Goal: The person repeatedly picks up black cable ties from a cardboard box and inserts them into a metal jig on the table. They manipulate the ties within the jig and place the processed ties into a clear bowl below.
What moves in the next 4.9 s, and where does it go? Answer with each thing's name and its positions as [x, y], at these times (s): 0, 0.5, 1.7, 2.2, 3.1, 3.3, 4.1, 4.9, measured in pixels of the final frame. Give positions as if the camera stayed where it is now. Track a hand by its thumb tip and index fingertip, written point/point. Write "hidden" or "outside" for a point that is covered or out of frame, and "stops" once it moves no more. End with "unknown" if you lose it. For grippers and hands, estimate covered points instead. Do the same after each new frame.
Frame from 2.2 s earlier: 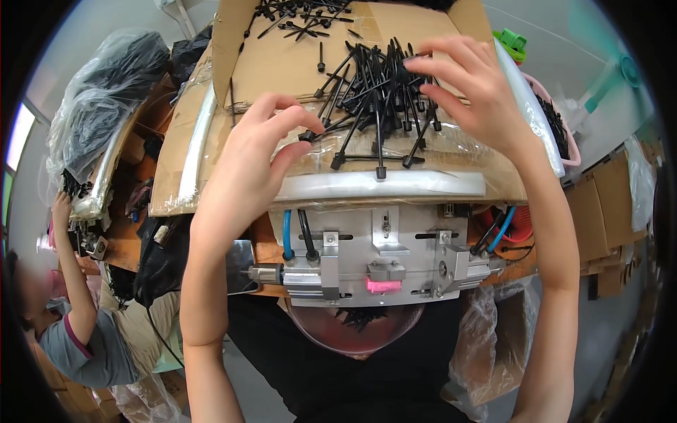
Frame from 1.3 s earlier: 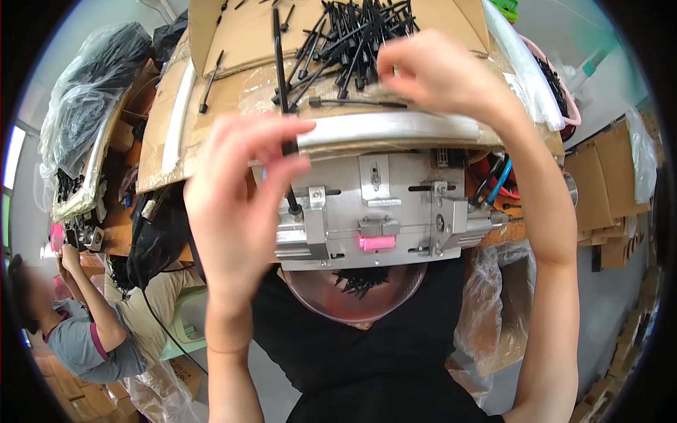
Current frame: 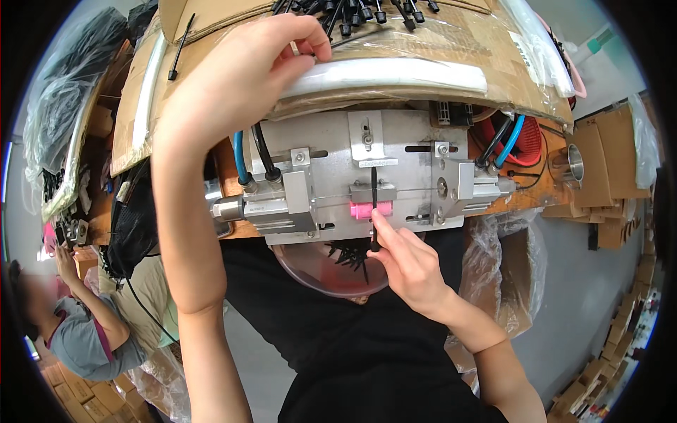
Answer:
black cable tie: [347, 40] [376, 201] [364, 193] hidden hidden hidden hidden hidden
black cable tie: hidden hidden [375, 198] [370, 184] hidden hidden hidden hidden
black cable tie: hidden hidden hidden [270, 40] [282, 44] [293, 59] [375, 192] hidden
black cable tie: hidden hidden hidden hidden outside outside [553, 103] [373, 209]
left hand: [298, 60]/[312, 53] [367, 258]/[374, 215] [366, 256]/[370, 207] [355, 241]/[370, 180] [254, 88]/[258, 72] [253, 90]/[254, 73] [378, 251]/[380, 205] [337, 172]/[354, 105]
right hand: [373, 253]/[375, 209] [410, 2]/outside [396, 258]/[409, 213] [418, 204]/[422, 164] [559, 8]/outside [568, 20]/[536, 1] [570, 162]/[559, 134] [419, 193]/[424, 149]

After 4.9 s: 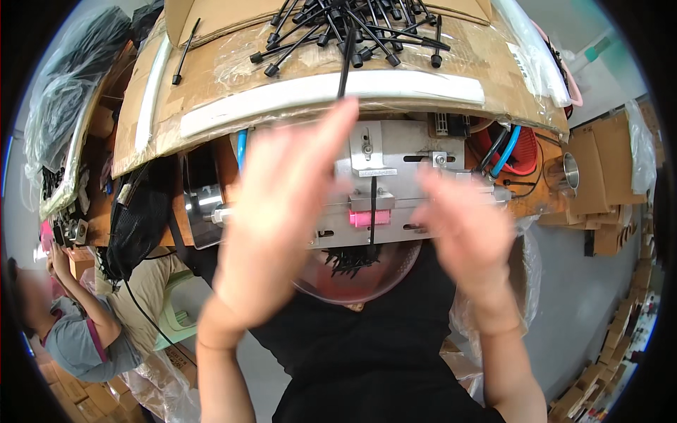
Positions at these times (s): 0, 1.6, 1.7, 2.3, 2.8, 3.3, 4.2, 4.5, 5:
black cable tie: hidden [265, 90] [299, 136] [476, 166] hidden hidden hidden hidden hidden
black cable tie: hidden hidden hidden hidden [298, 49] [316, 28] [374, 200] [369, 202] hidden
black cable tie: hidden hidden hidden hidden hidden outside [586, 99] [463, 222] [374, 215]
left hand: [338, 179]/[356, 111] [276, 161]/[282, 110] [307, 207]/[311, 152] [424, 246]/[458, 197] [253, 47]/[259, 28] [292, 32]/[303, 10] [380, 256]/[380, 211] [371, 262]/[377, 211] [321, 63]/[307, 50]
right hand: [420, 201]/[427, 157] [400, 134]/[412, 98] [408, 68]/[424, 52] [433, 214]/[442, 199] [581, 18]/[585, 18] [426, 34]/[427, 19] [548, 136]/[560, 111] [442, 233]/[457, 203] [370, 256]/[375, 217]

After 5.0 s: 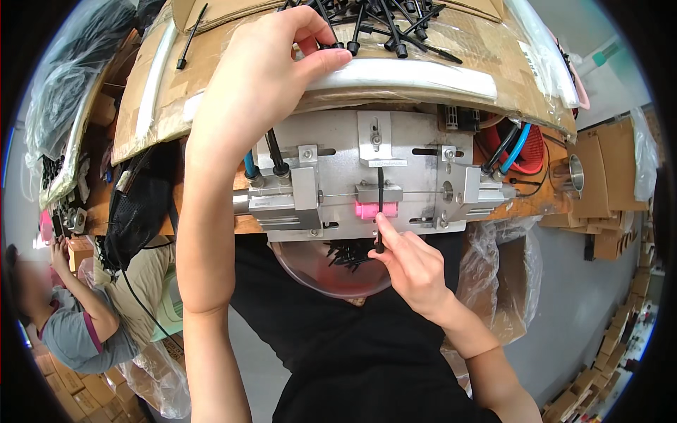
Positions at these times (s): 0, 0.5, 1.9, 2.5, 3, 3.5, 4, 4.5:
black cable tie: [327, 23] [298, 38] [367, 204] [363, 185] stops
black cable tie: hidden hidden [321, 27] [306, 29] [309, 49] [381, 195] hidden hidden
black cable tie: hidden hidden hidden hidden hidden [564, 87] [383, 212] hidden
left hand: [334, 57]/[321, 43] [283, 86]/[281, 64] [354, 266]/[346, 203] [315, 75]/[312, 43] [303, 98]/[303, 76] [367, 253]/[382, 206] [360, 280]/[371, 230] [330, 39]/[346, 23]
right hand: [375, 250]/[381, 211] [396, 39]/[417, 29] [378, 252]/[379, 212] [409, 172]/[407, 133] [451, 21]/[449, 17] [584, 167]/[570, 127] [379, 253]/[389, 213] [448, 51]/[442, 25]

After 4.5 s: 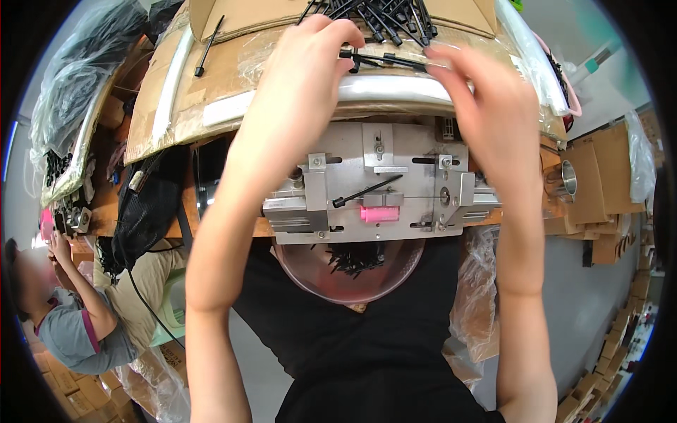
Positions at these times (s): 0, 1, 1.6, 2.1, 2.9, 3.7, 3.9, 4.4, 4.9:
black cable tie: [379, 59] [383, 201] hidden hidden hidden hidden hidden hidden hidden
black cable tie: hidden [521, 51] [382, 212] hidden hidden hidden hidden hidden hidden
black cable tie: hidden [305, 58] [305, 58] [305, 58] [339, 54] [388, 198] [380, 199] hidden hidden
black cable tie: hidden hidden hidden hidden hidden [576, 79] [481, 213] [383, 214] [386, 184]
black cable tie: hidden hidden hidden hidden hidden [336, 50] [336, 50] [332, 58] [378, 185]
left hand: [342, 57]/[356, 43] [371, 259]/[387, 212] [339, 265]/[353, 214] [348, 238]/[353, 202] [307, 93]/[316, 79] [382, 255]/[391, 208] [379, 260]/[388, 207] [296, 72]/[307, 64] [366, 248]/[371, 220]
right hand: [444, 69]/[439, 47] [535, 70]/[522, 55] [375, 255]/[383, 214] [393, 53]/[389, 40] [542, 40]/[543, 32] [597, 135]/[580, 100] [452, 230]/[483, 192] [371, 260]/[380, 216] [370, 213]/[357, 208]

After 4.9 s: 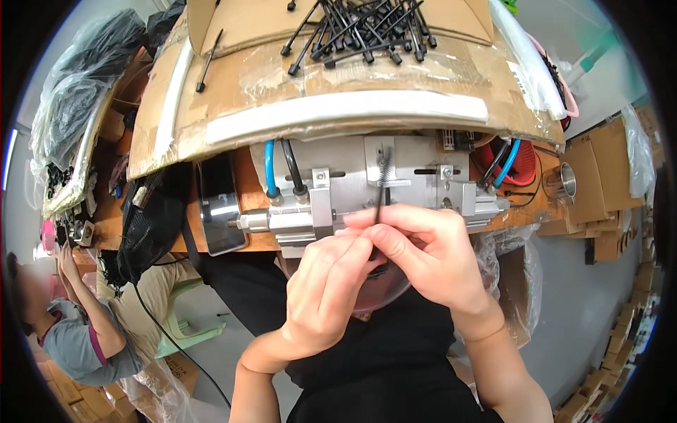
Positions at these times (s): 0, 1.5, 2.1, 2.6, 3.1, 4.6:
black cable tie: [380, 201] [385, 210] [385, 224] hidden hidden hidden
black cable tie: hidden hidden [305, 51] [290, 74] [372, 194] hidden
left hand: [370, 259]/[374, 234] [375, 266]/[384, 222] [349, 209]/[373, 159] [263, 115]/[278, 100] [362, 257]/[383, 215] [377, 265]/[381, 227]
right hand: [373, 227]/[360, 222] [448, 241]/[438, 235] [452, 182]/[451, 173] [384, 59]/[382, 52] [552, 111]/[520, 82] [405, 57]/[405, 40]

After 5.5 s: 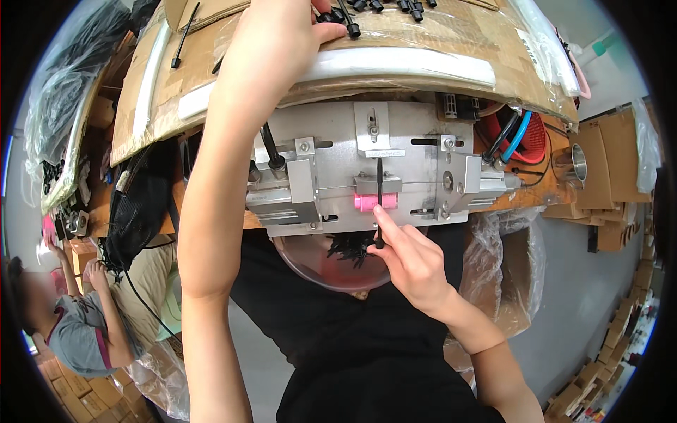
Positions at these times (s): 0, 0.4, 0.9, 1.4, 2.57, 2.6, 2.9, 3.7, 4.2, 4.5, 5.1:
black cable tie: hidden [278, 85] [386, 187] hidden hidden hidden hidden hidden hidden hidden hidden
black cable tie: hidden hidden hidden [327, 17] [381, 185] [376, 186] [386, 202] hidden hidden hidden hidden
black cable tie: hidden hidden hidden hidden [566, 12] [559, 22] [413, 203] hidden hidden hidden hidden
black cable tie: hidden hidden hidden hidden hidden hidden hidden [382, 191] [373, 236] hidden hidden
black cable tie: hidden hidden hidden hidden hidden hidden hidden hidden [463, 222] [379, 201] [383, 203]
black cable tie: hidden hidden hidden hidden hidden hidden hidden [306, 7] [306, 7] [314, 6] outside
left hand: [338, 29]/[321, 13] [285, 166]/[288, 136] [372, 249]/[388, 198] [330, 23]/[316, 7] [367, 249]/[379, 198] [366, 248]/[377, 196] [342, 104]/[354, 54] [379, 249]/[383, 213] [364, 212]/[374, 159] [301, 32]/[297, 23] [314, 29]/[311, 16]
right hand: [374, 246]/[379, 203] [379, 89]/[401, 39] [497, 44]/[498, 29] [378, 243]/[383, 210] [558, 48]/[546, 26] [561, 71]/[550, 46] [399, 253]/[416, 211] [449, 10]/outside [439, 236]/[454, 206] [373, 244]/[378, 203] outside

